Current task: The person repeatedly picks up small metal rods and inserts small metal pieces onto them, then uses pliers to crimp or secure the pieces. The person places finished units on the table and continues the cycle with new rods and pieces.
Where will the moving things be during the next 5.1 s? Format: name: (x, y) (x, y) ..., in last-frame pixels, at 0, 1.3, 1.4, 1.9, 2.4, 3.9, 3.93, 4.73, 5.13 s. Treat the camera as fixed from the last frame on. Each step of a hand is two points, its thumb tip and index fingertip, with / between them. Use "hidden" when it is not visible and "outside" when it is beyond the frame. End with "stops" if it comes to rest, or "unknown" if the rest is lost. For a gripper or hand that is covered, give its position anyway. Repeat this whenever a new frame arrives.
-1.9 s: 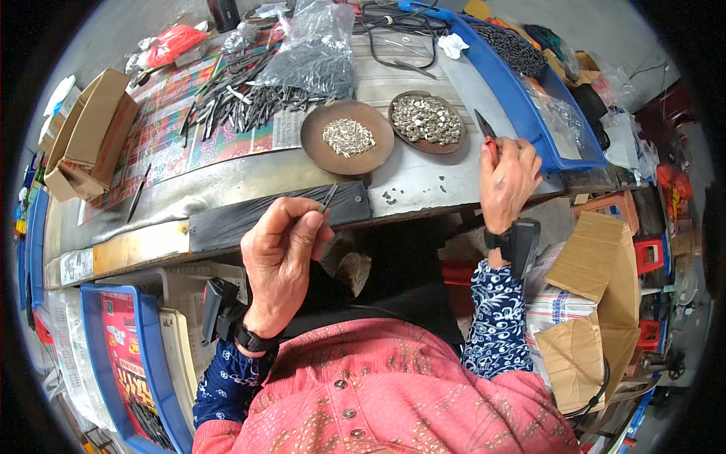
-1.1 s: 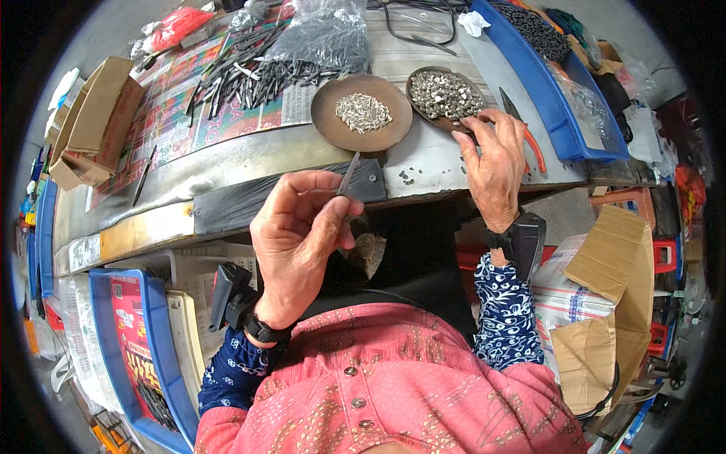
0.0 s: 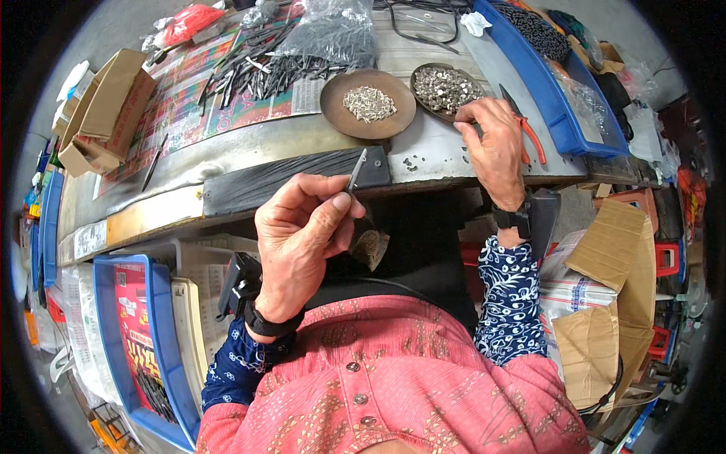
thin dark metal rod: (356, 171) (355, 186) (355, 187) (357, 192) (346, 194) (339, 186) (339, 183) (321, 184) (312, 183)
right hand: (458, 125)/(461, 115) (354, 206)/(361, 191) (354, 207)/(364, 189) (359, 203)/(382, 176) (357, 205)/(353, 183) (326, 206)/(350, 143) (332, 190)/(358, 135) (316, 196)/(338, 201) (313, 195)/(335, 195)

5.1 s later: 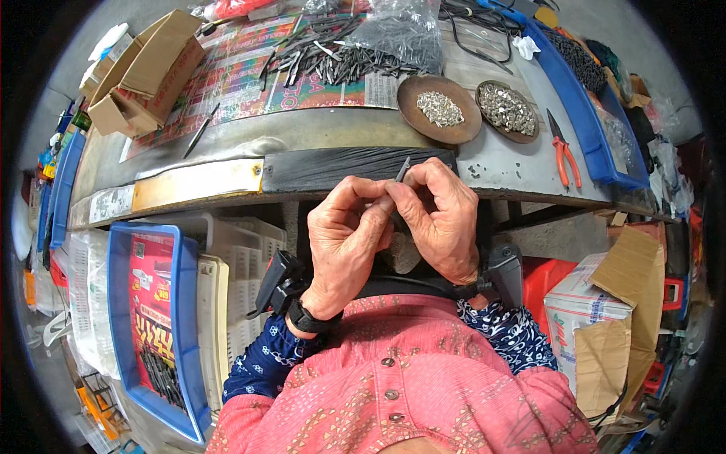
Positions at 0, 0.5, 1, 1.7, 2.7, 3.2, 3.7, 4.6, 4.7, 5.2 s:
thin dark metal rod: (402, 173) (342, 168) (360, 141) (219, 129) (215, 132) stops
thin dark metal rod: hidden hidden hidden hidden hidden hidden hidden hidden (288, 71) (388, 149)
left hand: (388, 201)/(391, 193) (318, 190)/(325, 181) (328, 171)/(340, 163) (215, 139)/(214, 138) (262, 125)/(257, 123) (283, 115)/(280, 112) (296, 72)/(292, 70) (286, 71)/(280, 64) (290, 73)/(285, 67) (382, 172)/(384, 158)
right hand: (391, 186)/(410, 189) (400, 165)/(420, 173) (405, 164)/(422, 170) (441, 165)/(452, 168) (441, 150)/(449, 123) (443, 149)/(449, 131) (450, 142)/(454, 138) (464, 144)/(473, 139) (464, 148)/(473, 142) (446, 173)/(447, 160)

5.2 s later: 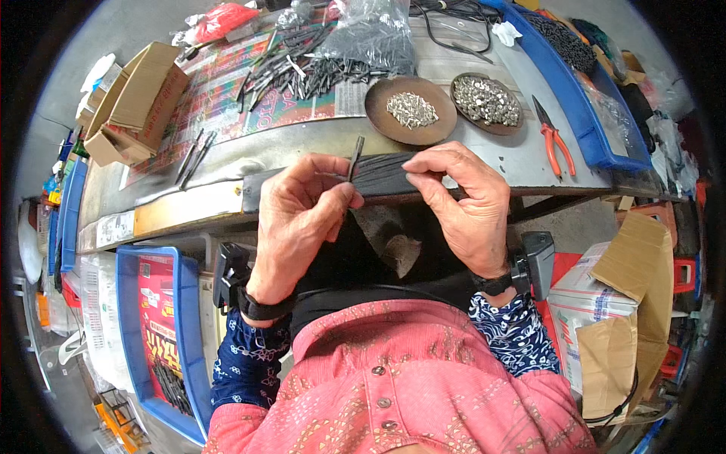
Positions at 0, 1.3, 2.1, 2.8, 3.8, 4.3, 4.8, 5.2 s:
thin dark metal rod: (355, 160) (377, 200) (381, 200) (384, 199) (341, 188) (319, 183) (340, 204) (368, 214)
small silver metal pin: (405, 170) (388, 186) (388, 188) hidden hidden hidden hidden hidden
small dark metal piece: hidden hidden hidden hidden hidden hidden (364, 176) (376, 204)
left hand: (350, 183)/(352, 169) (372, 230)/(374, 206) (370, 232)/(373, 206) (382, 215)/(379, 201) (326, 189)/(324, 196) (318, 192)/(322, 193) (334, 208)/(335, 217) (358, 217)/(357, 227)
right hand: (416, 178)/(413, 164) (398, 188)/(400, 177) (394, 191)/(405, 173) (388, 203)/(387, 191) (369, 75)/(364, 72) (360, 71)/(361, 63) (368, 178)/(368, 166) (379, 184)/(385, 173)

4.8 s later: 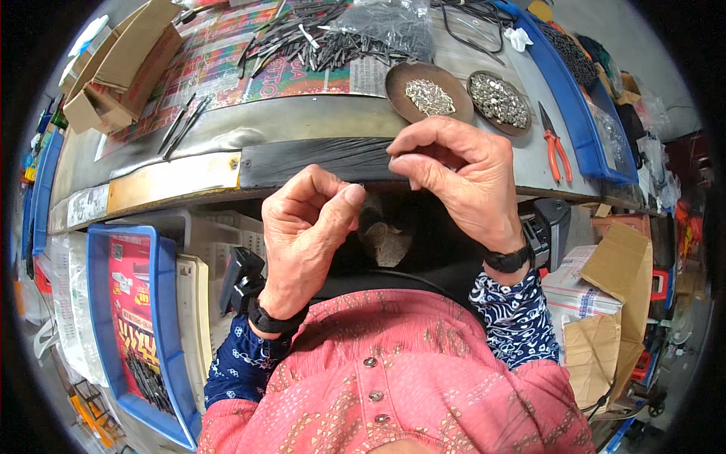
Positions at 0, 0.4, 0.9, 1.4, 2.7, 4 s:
red-handled pliers: (551, 138) (551, 138) (551, 138) (551, 138) (559, 135) (556, 109)
thin dark metal rod: (361, 186) (391, 199) (394, 199) (399, 199) (393, 118) (400, 127)
small dark metal piece: (391, 159) (409, 190) (403, 191) (401, 195) hidden hidden
left hand: (355, 189)/(353, 200) (382, 202)/(377, 212) (386, 205)/(381, 213) (391, 207)/(385, 218) (387, 133)/(388, 130) (389, 139)/(387, 140)
right hand: (396, 162)/(397, 148) (417, 169)/(421, 158) (408, 171)/(415, 167) (398, 177)/(411, 177) (558, 142)/(569, 140) (507, 136)/(518, 113)

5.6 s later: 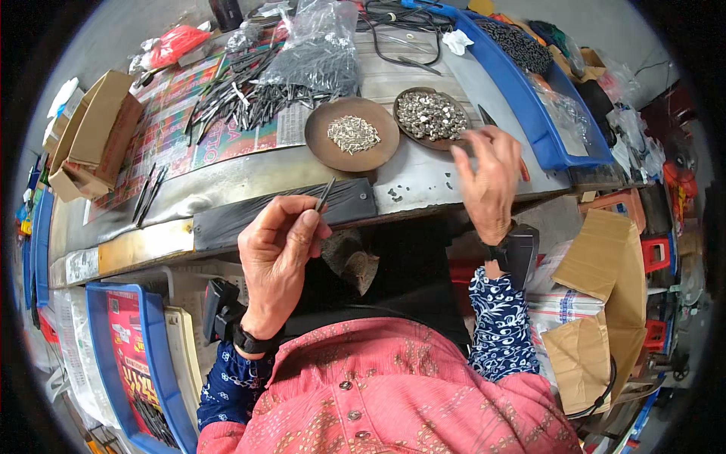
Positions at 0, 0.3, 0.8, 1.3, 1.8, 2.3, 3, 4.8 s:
thin dark metal rod: (324, 194) (328, 198) (339, 194) (343, 205) (343, 212) (341, 220) (322, 224) (325, 220)
small silver metal cap: hidden hidden hidden (339, 229) (336, 234) (329, 241) hidden (322, 232)
left hand: (315, 212)/(321, 206) (320, 216)/(322, 201) (324, 219)/(328, 204) (328, 230)/(331, 217) (327, 240)/(331, 224) (320, 240)/(324, 233) (311, 233)/(317, 228) (311, 243)/(314, 229)
right hand: (454, 152)/(468, 134) (436, 155)/(440, 135) (435, 149)/(438, 143) (347, 230)/(347, 217) (341, 233)/(348, 218) (338, 233)/(361, 206) (343, 231)/(340, 213) (311, 221)/(343, 159)

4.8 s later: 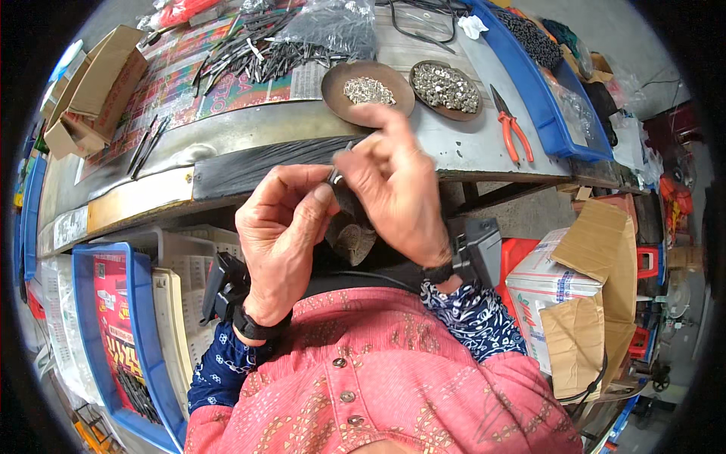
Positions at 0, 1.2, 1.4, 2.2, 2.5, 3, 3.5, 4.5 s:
thin dark metal rod: (340, 167) (327, 163) (325, 158) (333, 155) (297, 170) (250, 165) (290, 152) (306, 167)
left hand: (324, 190)/(327, 176) (310, 196)/(314, 184) (309, 191)/(310, 186) (316, 193)/(318, 183) (277, 198)/(278, 184) (228, 192)/(239, 174) (271, 175)/(273, 167) (291, 207)/(286, 194)
right hand: (327, 165)/(363, 111) (312, 187)/(337, 182) (306, 179)/(331, 182) (317, 169)/(338, 176) (318, 169)/(346, 171) (326, 156)/(351, 160) (316, 179)/(333, 174) (283, 193)/(307, 194)

